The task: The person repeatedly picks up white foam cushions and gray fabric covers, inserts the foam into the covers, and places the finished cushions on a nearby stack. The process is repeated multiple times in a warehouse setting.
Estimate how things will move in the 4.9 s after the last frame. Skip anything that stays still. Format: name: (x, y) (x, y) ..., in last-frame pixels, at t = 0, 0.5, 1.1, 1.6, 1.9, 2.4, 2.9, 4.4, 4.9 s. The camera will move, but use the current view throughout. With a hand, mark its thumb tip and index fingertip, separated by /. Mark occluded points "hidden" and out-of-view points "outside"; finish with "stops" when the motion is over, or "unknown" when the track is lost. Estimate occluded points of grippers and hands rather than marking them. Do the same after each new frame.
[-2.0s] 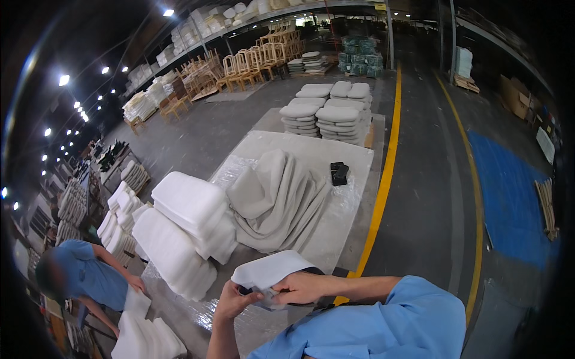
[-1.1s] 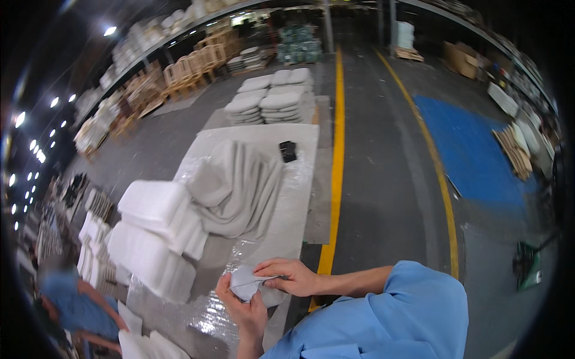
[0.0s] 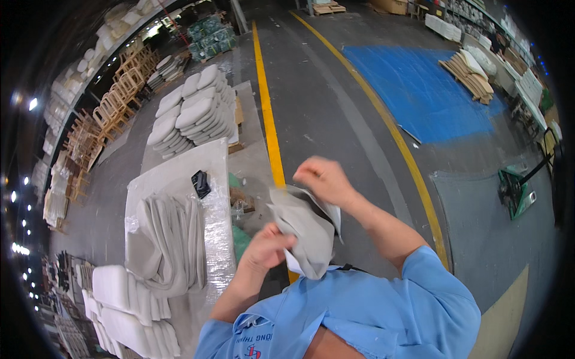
gray fabric cushion cover: (307, 229) (303, 151) (301, 91) (269, 74) (228, 70) (189, 88) (172, 116) (121, 156) (108, 170)
left hand: (292, 241)/(303, 223) (276, 143)/(277, 135) (284, 114)/(277, 99) (249, 75)/(250, 70) (246, 61)/(242, 54) (197, 97)/(184, 99) (171, 127)/(165, 128) (120, 159)/(122, 159) (109, 170)/(109, 174)
right hand: (297, 182)/(299, 181) (318, 137)/(323, 143) (295, 81)/(297, 79) (296, 65)/(297, 52) (248, 68)/(241, 64) (195, 83)/(193, 84) (167, 108)/(167, 113) (115, 160)/(116, 160) (100, 176)/(101, 177)

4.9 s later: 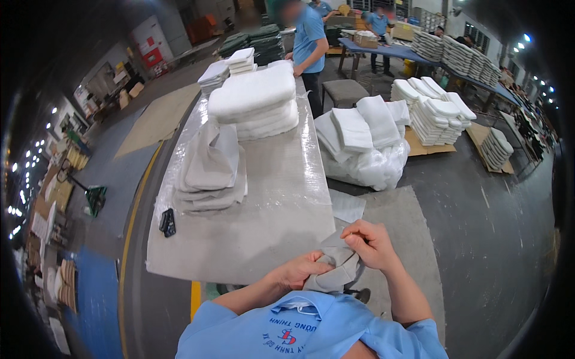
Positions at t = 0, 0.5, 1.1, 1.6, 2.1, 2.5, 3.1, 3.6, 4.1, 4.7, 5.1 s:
gray fabric cushion cover: (335, 269) (359, 247) (343, 241) (307, 240) (261, 259) (276, 270) (281, 281) (310, 288) (319, 272) (312, 258) (292, 265)
left hand: (328, 270)/(343, 265) (369, 244)/(369, 226) (317, 235)/(329, 219) (304, 250)/(306, 217) (305, 250)/(285, 240) (326, 282)/(315, 271) (330, 282)/(317, 267) (333, 256)/(319, 243) (319, 250)/(308, 241) (323, 278)/(302, 258) (284, 319)/(273, 293)
right hand: (345, 238)/(346, 239) (411, 203)/(408, 200) (379, 189)/(376, 195) (323, 185)/(321, 182) (320, 231)/(311, 226) (347, 272)/(331, 276) (311, 207)/(303, 208) (357, 245)/(348, 240) (372, 201)/(363, 194) (338, 204)/(320, 201) (289, 218)/(284, 220)

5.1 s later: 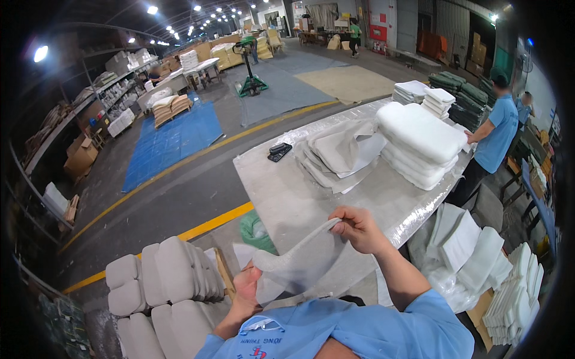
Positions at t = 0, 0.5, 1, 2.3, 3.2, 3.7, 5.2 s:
gray fabric cushion cover: (305, 262) (298, 234) (290, 146) (302, 191) stops
white foam cushion: (418, 131) (418, 131) (418, 131) (418, 131) (418, 131) (420, 132) (328, 250)
left hand: (246, 267)/(266, 251) (247, 214)/(260, 212) (247, 149)/(255, 149) (328, 256)/(329, 246) (311, 229)/(308, 224) (316, 238)/(312, 231) (282, 278)/(279, 267)
right hand: (330, 227)/(328, 226) (322, 199)/(318, 196) (341, 136)/(333, 125) (393, 169)/(394, 176) (349, 157)/(355, 161) (412, 141)/(407, 147) (323, 236)/(321, 228)

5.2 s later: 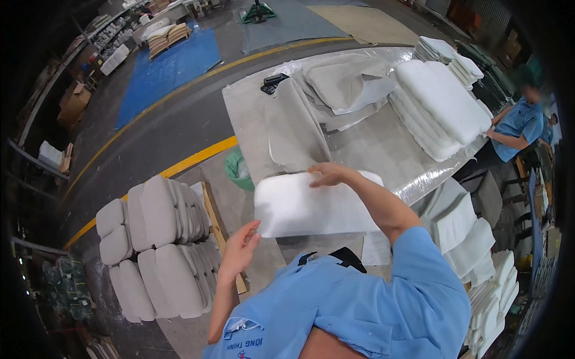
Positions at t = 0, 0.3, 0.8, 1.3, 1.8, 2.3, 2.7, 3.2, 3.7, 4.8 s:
gray fabric cushion cover: (295, 126) (295, 126) (295, 126) (295, 126) (290, 130) (319, 166) (337, 177) (350, 167) (348, 157) (328, 169)
white foam cushion: (316, 205) (317, 205) (319, 198) (326, 228) (317, 230) stops
left hand: (259, 235)/(257, 220) (252, 220)/(244, 209) (248, 193)/(260, 196) (257, 221)/(266, 227) (262, 229)/(264, 223) (292, 180)/(290, 175) (312, 167)/(315, 173) (309, 180)/(317, 188) (303, 178)/(299, 176) (296, 197)/(303, 184)
right hand: (313, 187)/(313, 176) (359, 158)/(362, 154) (388, 186)/(378, 190) (367, 179)/(363, 180) (308, 149)/(309, 146) (343, 158)/(336, 157) (363, 174)/(356, 171) (391, 146)/(378, 143) (391, 138)/(388, 132) (365, 139)/(363, 142)

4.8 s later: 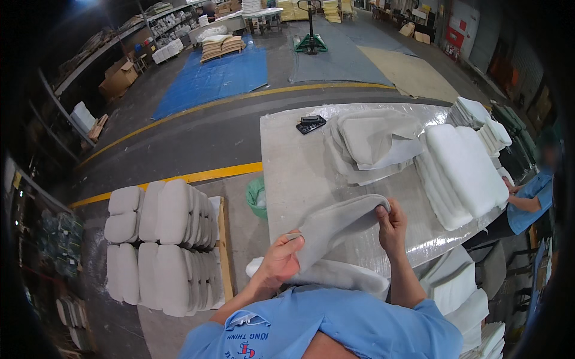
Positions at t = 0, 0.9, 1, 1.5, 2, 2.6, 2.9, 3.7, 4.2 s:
gray fabric cushion cover: (337, 224) (360, 265) (368, 256) (354, 260) (341, 257) (308, 259) (301, 259) (301, 261) (301, 270)
left hand: (300, 244)/(309, 234) (315, 282)/(342, 262) (312, 280)/(337, 259) (299, 263)/(311, 256) (284, 261)/(287, 254) (262, 275)/(272, 272) (253, 274)/(262, 276) (266, 271)/(265, 257) (264, 264)/(266, 254)
right hand: (377, 205)/(375, 207) (407, 219)/(401, 221) (416, 216)/(413, 219) (294, 223)/(297, 232) (296, 252)/(301, 256) (257, 257)/(264, 262) (250, 263)/(255, 263) (269, 247)/(264, 242) (309, 249)/(293, 240)

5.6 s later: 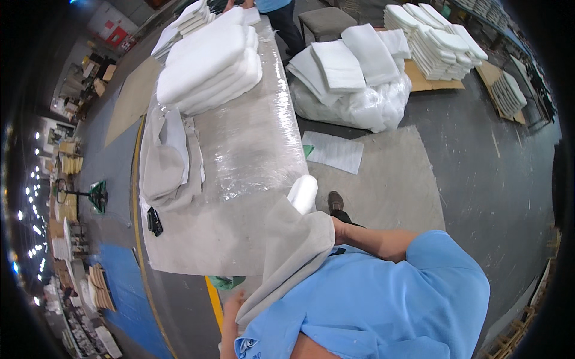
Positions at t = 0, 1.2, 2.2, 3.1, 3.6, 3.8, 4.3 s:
gray fabric cushion cover: (289, 256) (278, 253) (265, 248) (264, 243) (263, 237) (266, 231) (272, 208)
white foam cushion: (302, 196) (302, 196) (302, 196) (302, 196) (302, 196) (294, 186) (301, 179)
left hand: (245, 298)/(244, 289) (285, 236)/(286, 230) (296, 227)/(294, 226) (291, 212)/(288, 209) (292, 211)/(286, 208) (296, 198)/(291, 190) (301, 177)/(294, 181)
right hand: (306, 218)/(295, 224) (308, 226)/(301, 228) (300, 224)/(292, 224) (300, 215)/(300, 218) (299, 209)/(301, 210) (300, 199)/(305, 196) (305, 175)/(307, 181)

